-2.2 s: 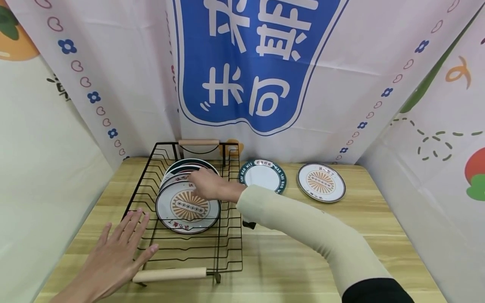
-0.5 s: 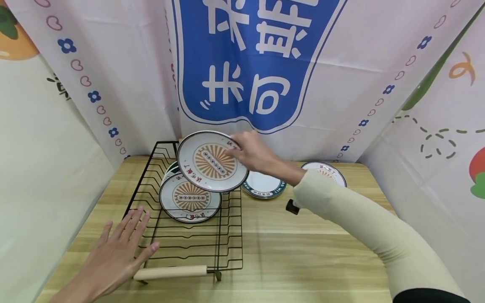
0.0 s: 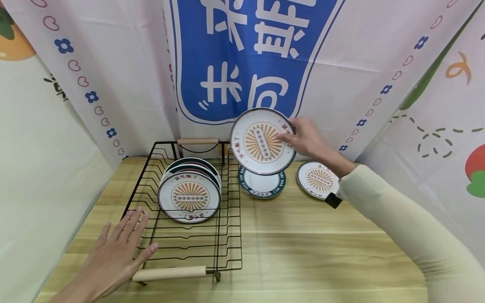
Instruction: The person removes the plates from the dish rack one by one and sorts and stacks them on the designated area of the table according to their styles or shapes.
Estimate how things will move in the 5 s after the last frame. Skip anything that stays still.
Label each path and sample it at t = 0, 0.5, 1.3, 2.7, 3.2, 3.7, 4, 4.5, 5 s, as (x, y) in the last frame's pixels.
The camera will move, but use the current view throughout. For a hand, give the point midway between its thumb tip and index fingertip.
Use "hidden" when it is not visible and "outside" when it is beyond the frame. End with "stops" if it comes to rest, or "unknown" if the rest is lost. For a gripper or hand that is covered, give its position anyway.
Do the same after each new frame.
white plate with orange sunburst: (263, 141) (309, 149) (330, 175) (318, 181) stops
right hand: (271, 137) (317, 146) (340, 172) (330, 188) (321, 177) (277, 167) (243, 169) (200, 175) (186, 183)

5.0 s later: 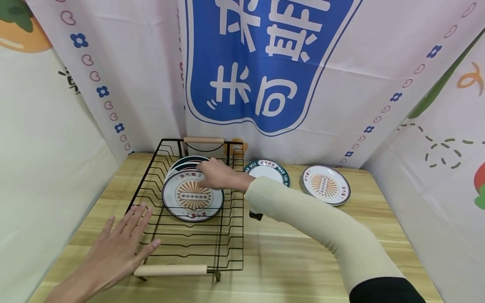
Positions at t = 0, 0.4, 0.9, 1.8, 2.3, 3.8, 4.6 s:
white plate with orange sunburst: (193, 195) (194, 196) (193, 192) (205, 167) (241, 151) (339, 177) (332, 183)
right hand: (192, 182) (193, 183) (194, 182) (206, 157) (246, 144) (345, 172) (340, 187)

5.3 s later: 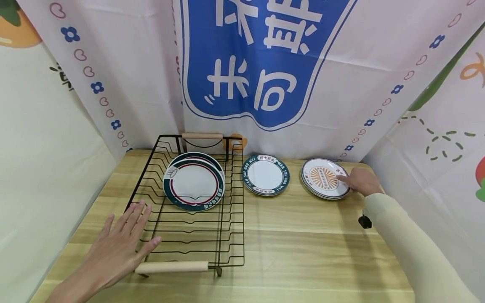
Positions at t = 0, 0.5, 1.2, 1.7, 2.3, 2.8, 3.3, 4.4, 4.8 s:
green-rimmed plate with red ring: (194, 184) (194, 184) (194, 184) (194, 184) (194, 184) (195, 183) (195, 175) (249, 154) (288, 173)
right hand: (336, 183) (303, 165) (226, 163) (195, 171) (198, 173) (197, 173) (197, 166) (257, 148) (294, 167)

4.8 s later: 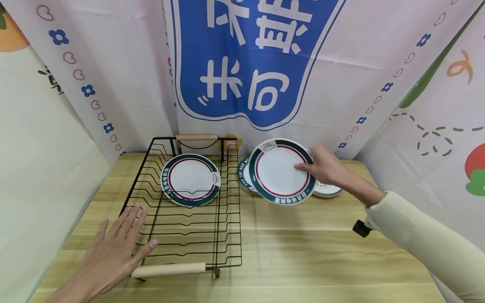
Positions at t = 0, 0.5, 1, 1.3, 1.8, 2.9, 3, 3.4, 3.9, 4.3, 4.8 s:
green-rimmed plate with red ring: (282, 172) (297, 205) (296, 217) (294, 219) (288, 229) (281, 234) stops
right hand: (289, 166) (304, 196) (302, 209) (301, 211) (298, 223) (293, 223) (292, 220) (277, 196) (247, 168) (221, 160) (195, 164)

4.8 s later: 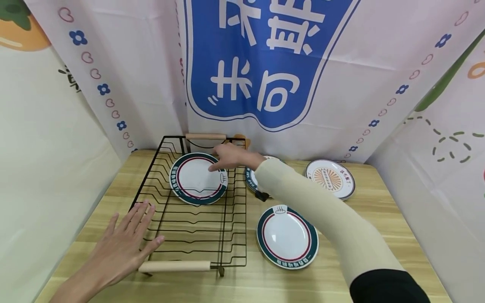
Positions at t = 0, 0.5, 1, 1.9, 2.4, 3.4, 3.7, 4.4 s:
green-rimmed plate with red ring: (199, 178) (199, 178) (199, 179) (201, 163) (217, 157) (297, 186) (306, 209) (307, 230)
right hand: (204, 163) (203, 166) (202, 161) (207, 153) (226, 148) (305, 180) (315, 200) (315, 221)

